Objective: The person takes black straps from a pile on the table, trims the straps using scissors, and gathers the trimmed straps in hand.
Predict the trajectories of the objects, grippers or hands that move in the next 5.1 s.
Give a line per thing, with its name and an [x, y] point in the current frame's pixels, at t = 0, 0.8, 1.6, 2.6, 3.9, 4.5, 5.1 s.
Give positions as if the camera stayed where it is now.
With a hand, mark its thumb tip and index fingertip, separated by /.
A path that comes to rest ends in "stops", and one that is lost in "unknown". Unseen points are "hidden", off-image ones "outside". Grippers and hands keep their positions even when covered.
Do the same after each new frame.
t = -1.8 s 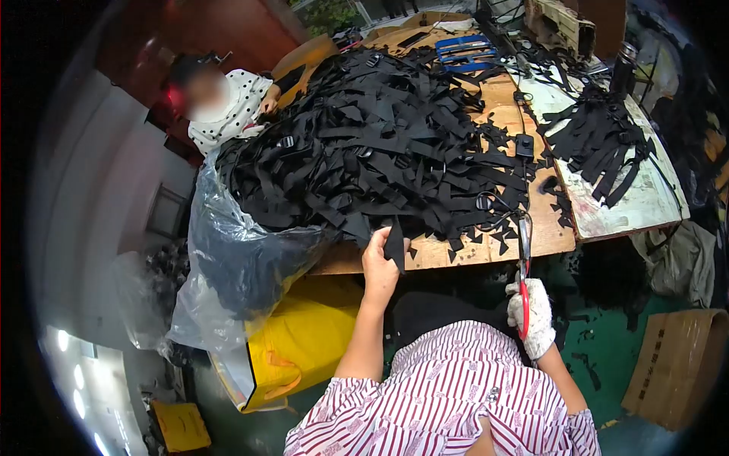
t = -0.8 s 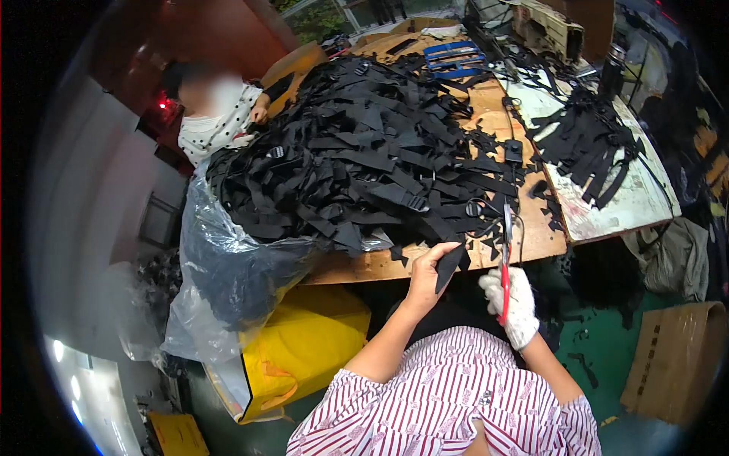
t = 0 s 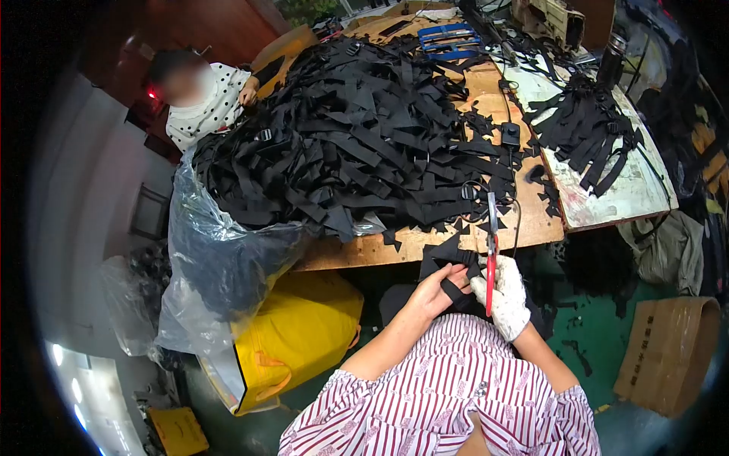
red-handled scissors: [492, 251] [488, 272] [478, 277] [478, 280] [505, 263] [507, 265] [504, 254]
bunch of black straps: [451, 269] [415, 244] [433, 248] hidden [344, 129] [361, 102] [434, 200]
left hand: [450, 264]/[463, 266] [418, 242]/[423, 250] [435, 245]/[439, 253] unknown
right hand: [474, 283]/[486, 262] [477, 311]/[491, 283] [473, 320]/[488, 276] [471, 313]/[483, 288] [494, 288]/[499, 280] [495, 288]/[503, 279] [493, 287]/[507, 265]

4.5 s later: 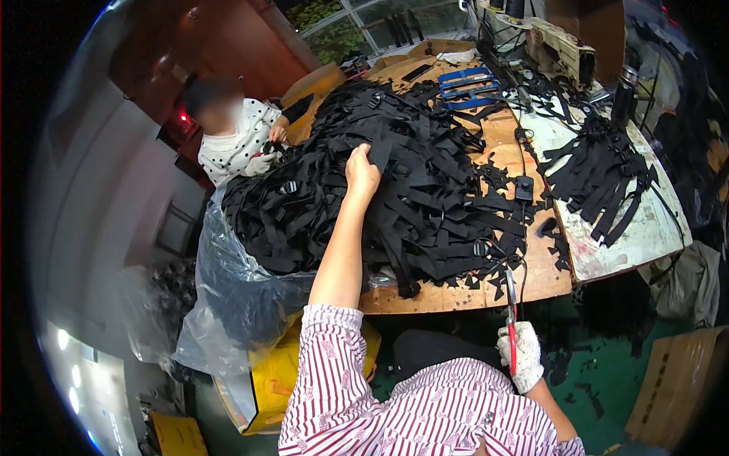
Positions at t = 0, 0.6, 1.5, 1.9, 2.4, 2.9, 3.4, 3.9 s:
red-handled scissors: [511, 319] [507, 311] [497, 309] [495, 311] [526, 302] [524, 306] stops
bunch of black straps: [379, 160] [441, 262] [460, 286] [460, 298] [387, 275] [422, 253] [424, 197] [423, 182]
left hand: [372, 160]/[367, 147] [456, 257]/[456, 259] [475, 280]/[469, 293] [476, 297]/[471, 306] [393, 265]/[402, 258] [439, 262]/[430, 235] [426, 179]/[420, 177] [434, 173]/[443, 164]
right hand: [498, 341]/[507, 333] [494, 341]/[510, 320] [489, 339]/[502, 319] [484, 339]/[496, 325] [517, 319]/[516, 315] [511, 327]/[517, 316] [505, 331]/[512, 321] [507, 328]/[512, 319]

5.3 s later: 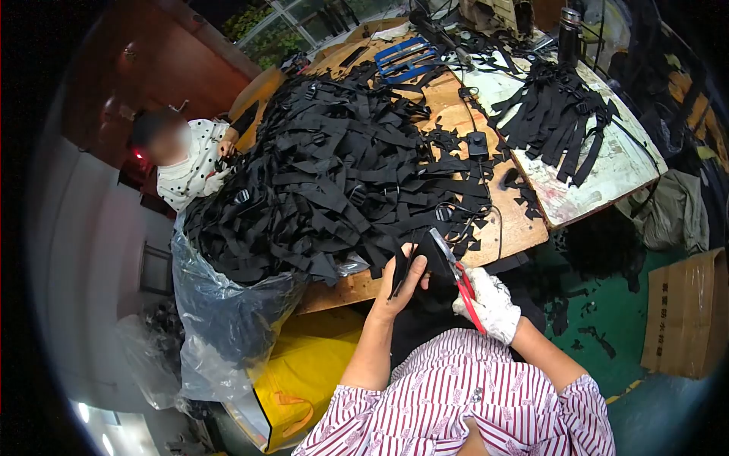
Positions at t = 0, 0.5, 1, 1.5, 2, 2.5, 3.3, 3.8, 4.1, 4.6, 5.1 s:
red-handled scissors: [458, 275] [458, 273] [461, 275] [468, 264] [487, 263] [491, 264] [479, 251] [456, 225] [482, 217] [461, 232] [461, 277]
bunch of black straps: [412, 262] [413, 268] [414, 274] [420, 280] [370, 261] [285, 172] [339, 233] [428, 300] [403, 272] [413, 261] [399, 262]
left hand: [425, 256]/[426, 260] [427, 262]/[425, 267] [428, 269]/[428, 271] [432, 282]/[432, 278] [368, 247]/[379, 247] [281, 155]/[282, 159] [350, 219]/[350, 215] [435, 306]/[439, 282] [420, 270]/[426, 264] [423, 256]/[433, 249] [411, 256]/[416, 266]
right hand: [453, 307]/[463, 279] [459, 300]/[462, 283] [455, 303]/[459, 290] [471, 271]/[463, 286] [479, 274]/[480, 273] [483, 283]/[484, 283] [467, 282]/[471, 272] [449, 256]/[453, 259] [462, 254]/[470, 237] [455, 265]/[465, 242] [464, 316]/[475, 275]

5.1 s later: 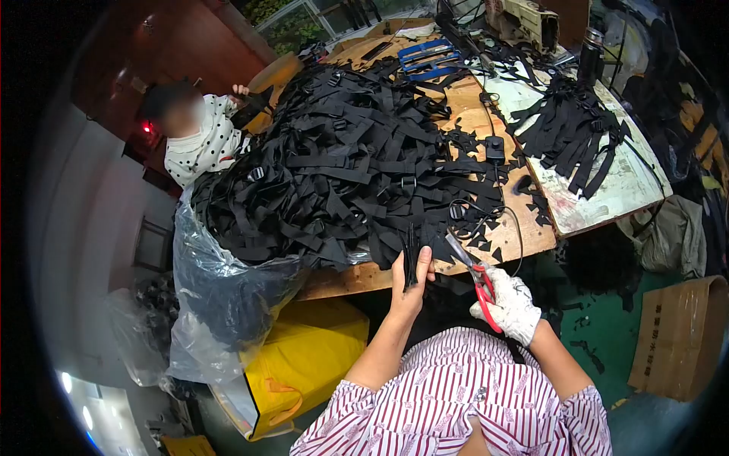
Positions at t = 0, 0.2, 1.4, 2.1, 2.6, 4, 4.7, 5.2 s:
red-handled scissors: [473, 274] [469, 273] [494, 264] [498, 270] [496, 267] [474, 268] [473, 270] [506, 256]
bunch of black straps: [415, 253] [422, 258] [367, 259] [347, 149] [341, 133] [429, 247] [438, 256] [389, 269]
left hand: [427, 248]/[430, 258] [436, 252]/[437, 263] [353, 246]/[376, 249] [336, 161]/[339, 149] [353, 130]/[345, 132] [446, 240]/[442, 240] [451, 252]/[447, 246] [413, 278]/[409, 245]
right hand: [473, 312]/[486, 273] [470, 311]/[484, 270] [485, 288]/[492, 278] [488, 289]/[495, 281] [486, 288]/[490, 279] [465, 300]/[482, 261] [466, 300]/[481, 270] [496, 277]/[501, 273]

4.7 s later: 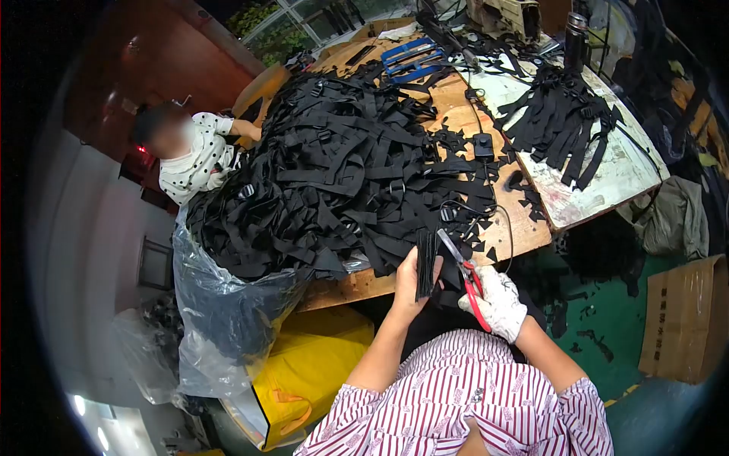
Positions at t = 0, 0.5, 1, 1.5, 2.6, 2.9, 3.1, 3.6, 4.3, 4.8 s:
red-handled scissors: [466, 272] [499, 256] [513, 253] [515, 254] [529, 212] [524, 215] [522, 221] [507, 226] [482, 269] [481, 270]
bunch of black straps: [428, 262] [380, 279] [398, 209] [443, 156] [451, 209] [456, 247] [462, 280] [444, 260] [420, 250] [433, 258]
left hand: [442, 257]/[438, 251] [403, 287]/[398, 254] [411, 206]/[407, 189] [447, 164]/[440, 145] [464, 216]/[462, 183] [458, 261]/[461, 228] [465, 266]/[468, 241] [438, 248]/[443, 240] [445, 246]/[447, 245] [448, 256]/[446, 250]
right hand: [460, 303]/[475, 272] [490, 278]/[495, 274] [517, 260]/[507, 273] [506, 272]/[509, 270] [509, 228]/[513, 218] [499, 243]/[508, 229] [496, 242]/[509, 229] [485, 259]/[492, 245] [481, 308]/[497, 262] [480, 307]/[496, 266]

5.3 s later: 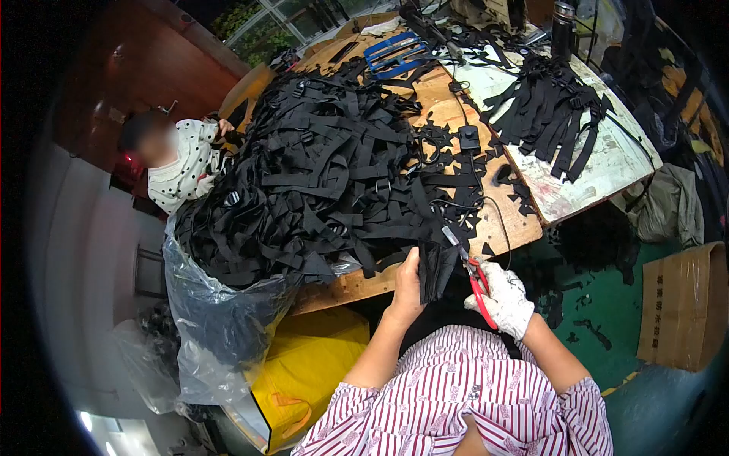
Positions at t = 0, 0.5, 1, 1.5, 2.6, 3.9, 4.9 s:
red-handled scissors: [469, 268] [469, 269] [467, 269] [479, 244] [493, 244] [487, 258] [479, 271]
bunch of black straps: [435, 269] [436, 271] [431, 274] [425, 269] [430, 280] [366, 267] [371, 279]
left hand: [436, 264]/[433, 248] [436, 272]/[432, 252] [432, 273]/[428, 255] [442, 268]/[444, 248] [455, 289]/[456, 270] [383, 268]/[389, 271] [389, 278]/[383, 277]
right hand: [467, 301]/[482, 265] [467, 301]/[477, 279] [465, 300]/[474, 286] [459, 286]/[475, 255] [472, 287]/[490, 270] [465, 294]/[477, 280] [459, 305]/[470, 285]

